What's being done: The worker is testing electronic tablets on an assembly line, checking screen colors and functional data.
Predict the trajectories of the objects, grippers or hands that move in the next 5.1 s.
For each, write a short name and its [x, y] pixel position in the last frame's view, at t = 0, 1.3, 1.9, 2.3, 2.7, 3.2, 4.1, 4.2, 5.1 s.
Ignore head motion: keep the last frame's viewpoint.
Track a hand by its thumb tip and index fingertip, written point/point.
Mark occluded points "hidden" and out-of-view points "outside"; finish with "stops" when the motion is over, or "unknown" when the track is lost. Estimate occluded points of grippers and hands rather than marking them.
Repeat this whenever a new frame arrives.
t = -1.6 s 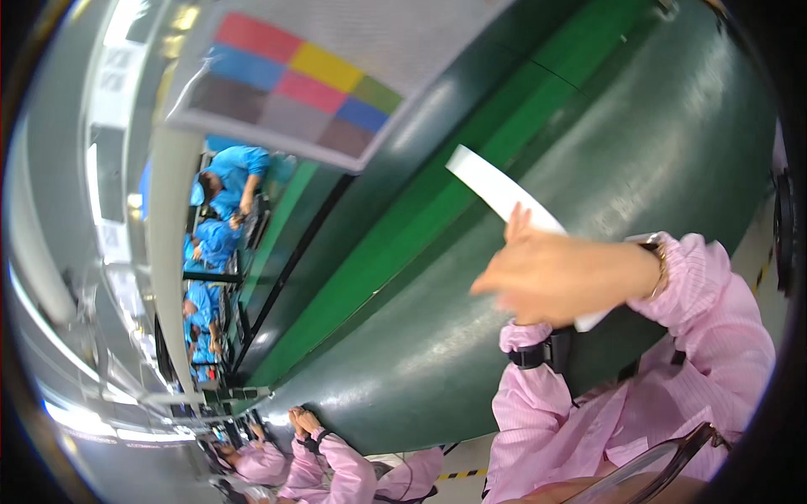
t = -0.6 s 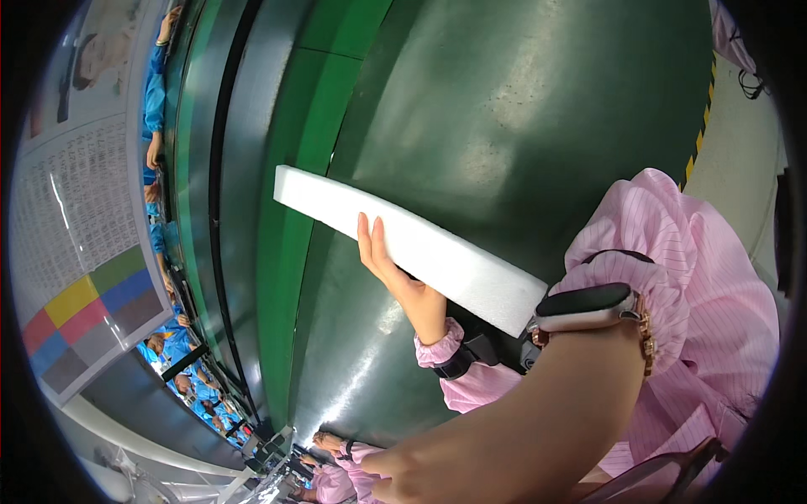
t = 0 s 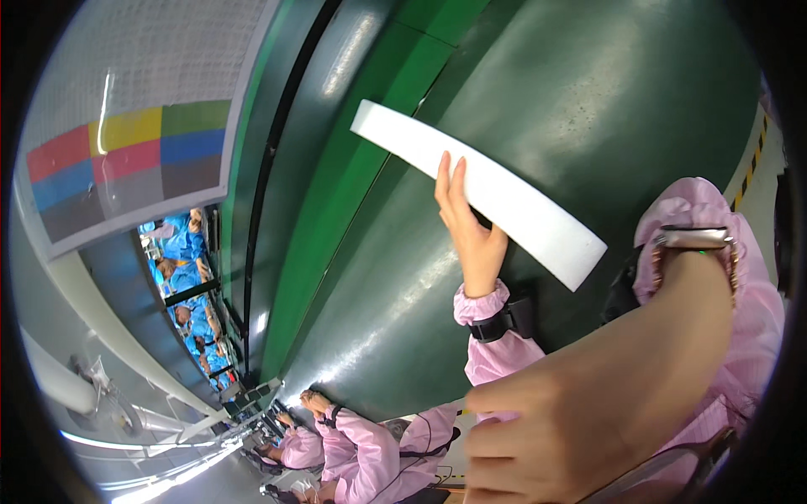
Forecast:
white foam strip: [483, 183] [476, 167] [477, 167] [477, 159] [477, 154] [478, 154] [414, 217] [410, 236] [402, 289]
black flat tray: hidden hidden hidden outside outside outside [526, 128] [526, 165] [518, 197]
black tablet: hidden hidden outside outside outside outside [493, 187] [489, 217] [465, 249]
black tablet: hidden hidden hidden hidden hidden outside [558, 35] [563, 78] [560, 121]
left hand: [505, 201]/[463, 162] [505, 197]/[468, 161] [507, 193]/[467, 159] [509, 188]/[468, 152] [512, 184]/[471, 145] [510, 181]/[469, 146] [426, 221]/[406, 208] [425, 239]/[399, 224] [404, 297]/[384, 263]
right hand: [512, 436]/[494, 433] [407, 92]/[384, 86] outside outside outside outside [559, 254]/[580, 242] [545, 298]/[561, 288] [598, 248]/[577, 238]

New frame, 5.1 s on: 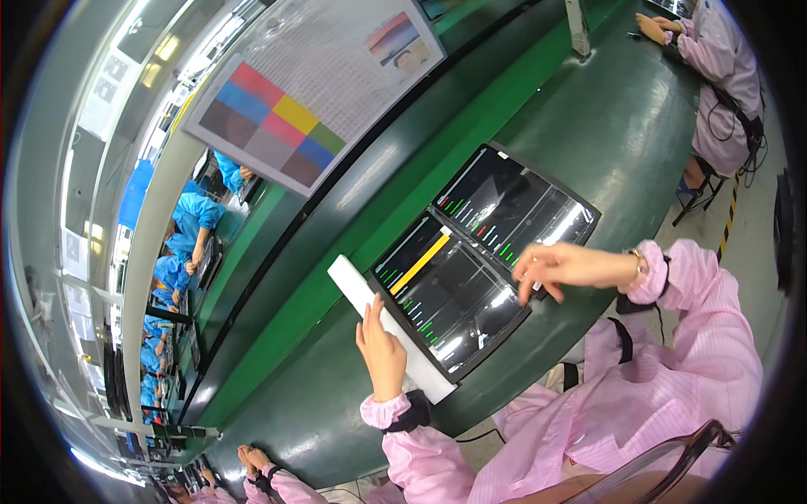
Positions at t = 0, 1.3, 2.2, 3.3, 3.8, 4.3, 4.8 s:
white foam strip: [388, 331] [475, 278] [493, 267] [560, 162] [564, 164] stops
left hand: [388, 342]/[381, 304] [463, 367]/[436, 356] [484, 363]/[473, 354] [476, 322]/[452, 296] [412, 311]/[392, 290] [409, 349]/[379, 335] [425, 361]/[396, 340]
right hand: [535, 278]/[522, 277] [537, 343]/[528, 335] [557, 315]/[551, 294] [614, 205]/[603, 188] [605, 185]/[598, 168] [492, 227]/[480, 197] [498, 309]/[493, 259]

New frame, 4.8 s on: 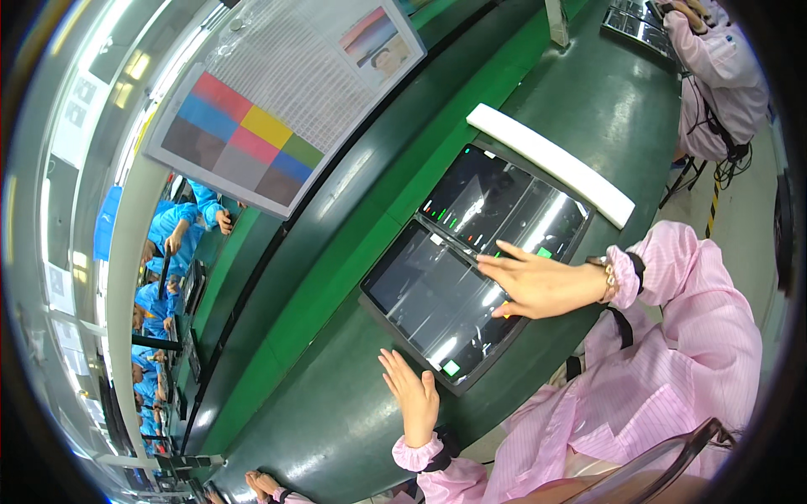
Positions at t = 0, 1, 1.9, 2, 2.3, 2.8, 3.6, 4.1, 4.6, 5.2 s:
black tablet: [439, 302] [436, 324] [496, 339] [496, 340] [500, 338] [482, 328] [335, 171] [334, 171] [379, 207] [441, 237]
left hand: [427, 375]/[394, 356] [412, 392]/[406, 370] [448, 405]/[437, 379] [449, 405]/[437, 379] [451, 405]/[443, 378] [444, 409]/[436, 381] [390, 301]/[380, 286] [379, 281]/[382, 280] [339, 302]/[334, 277] [404, 329]/[362, 306]
right hand: [500, 317]/[490, 265] [493, 281]/[477, 238] [530, 258]/[511, 229] [530, 256]/[512, 228] [543, 249]/[530, 227] [540, 262]/[510, 277] [373, 76]/[361, 92] [365, 82]/[349, 98] [426, 125]/[415, 139] [515, 159]/[495, 168]

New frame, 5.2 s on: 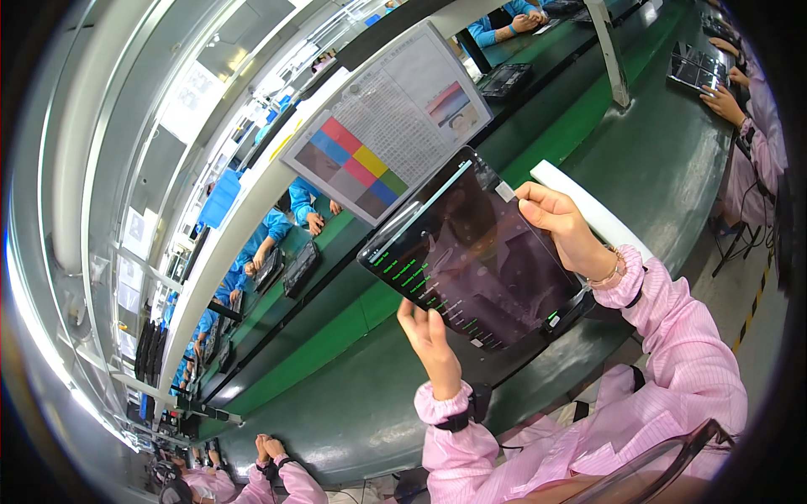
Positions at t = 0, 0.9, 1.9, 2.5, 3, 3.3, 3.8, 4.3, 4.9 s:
black tablet: [473, 255] [446, 254] stops
left hand: [436, 315]/[412, 296] [479, 367]/[423, 346] [474, 364]/[424, 343] [471, 361]/[419, 344] stops
right hand: [522, 206]/[511, 212] [513, 201]/[497, 209] [510, 196]/[494, 203] stops

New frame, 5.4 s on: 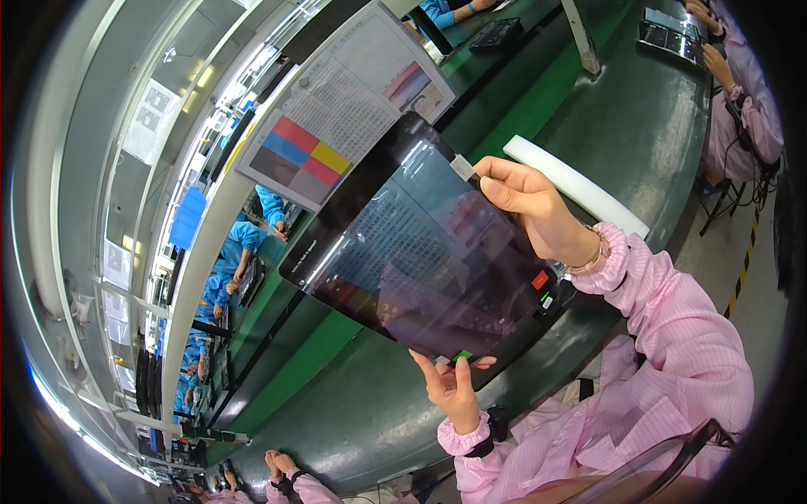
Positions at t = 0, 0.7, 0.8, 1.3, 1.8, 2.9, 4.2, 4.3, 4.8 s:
black tablet: [420, 246] [471, 324] [463, 327] [436, 322] stops
black tablet: [555, 297] [555, 297] [555, 297] [532, 236] [535, 232] [516, 244] [480, 256] [479, 256] [449, 250]
left hand: [461, 365]/[409, 349] [438, 378]/[443, 358] [432, 373]/[440, 357] [430, 348]/[424, 330] [507, 307]/[510, 294] [483, 312]/[486, 298] [454, 340]/[457, 319] [453, 341]/[455, 321] [438, 340]/[438, 321]
right hand: [484, 184]/[463, 191] [499, 150]/[477, 157] [522, 150]/[504, 147] [565, 221]/[553, 200] [571, 218]/[557, 199] [544, 176]/[529, 168] [522, 155]/[505, 171] [522, 160]/[503, 177] [496, 153]/[488, 174]

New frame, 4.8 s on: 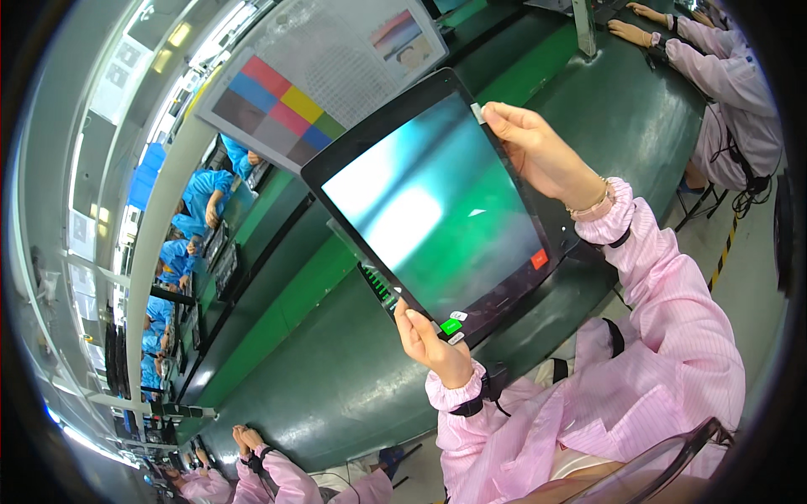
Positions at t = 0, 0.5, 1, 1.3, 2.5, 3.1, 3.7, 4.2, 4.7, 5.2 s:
black tablet: [432, 210] [385, 153] [370, 141] [371, 143] [428, 201] [414, 196] stops
left hand: [412, 312]/[412, 291] [398, 267]/[388, 245] [403, 254]/[391, 244] [401, 254]/[391, 243] [376, 284]/[362, 263] [450, 334]/[379, 313] stops
right hand: [491, 109]/[479, 131] [416, 62]/[409, 90] [391, 56]/[386, 84] [391, 59]/[384, 87] [467, 96]/[467, 128] [476, 89]/[455, 116] [467, 91]/[447, 120] stops

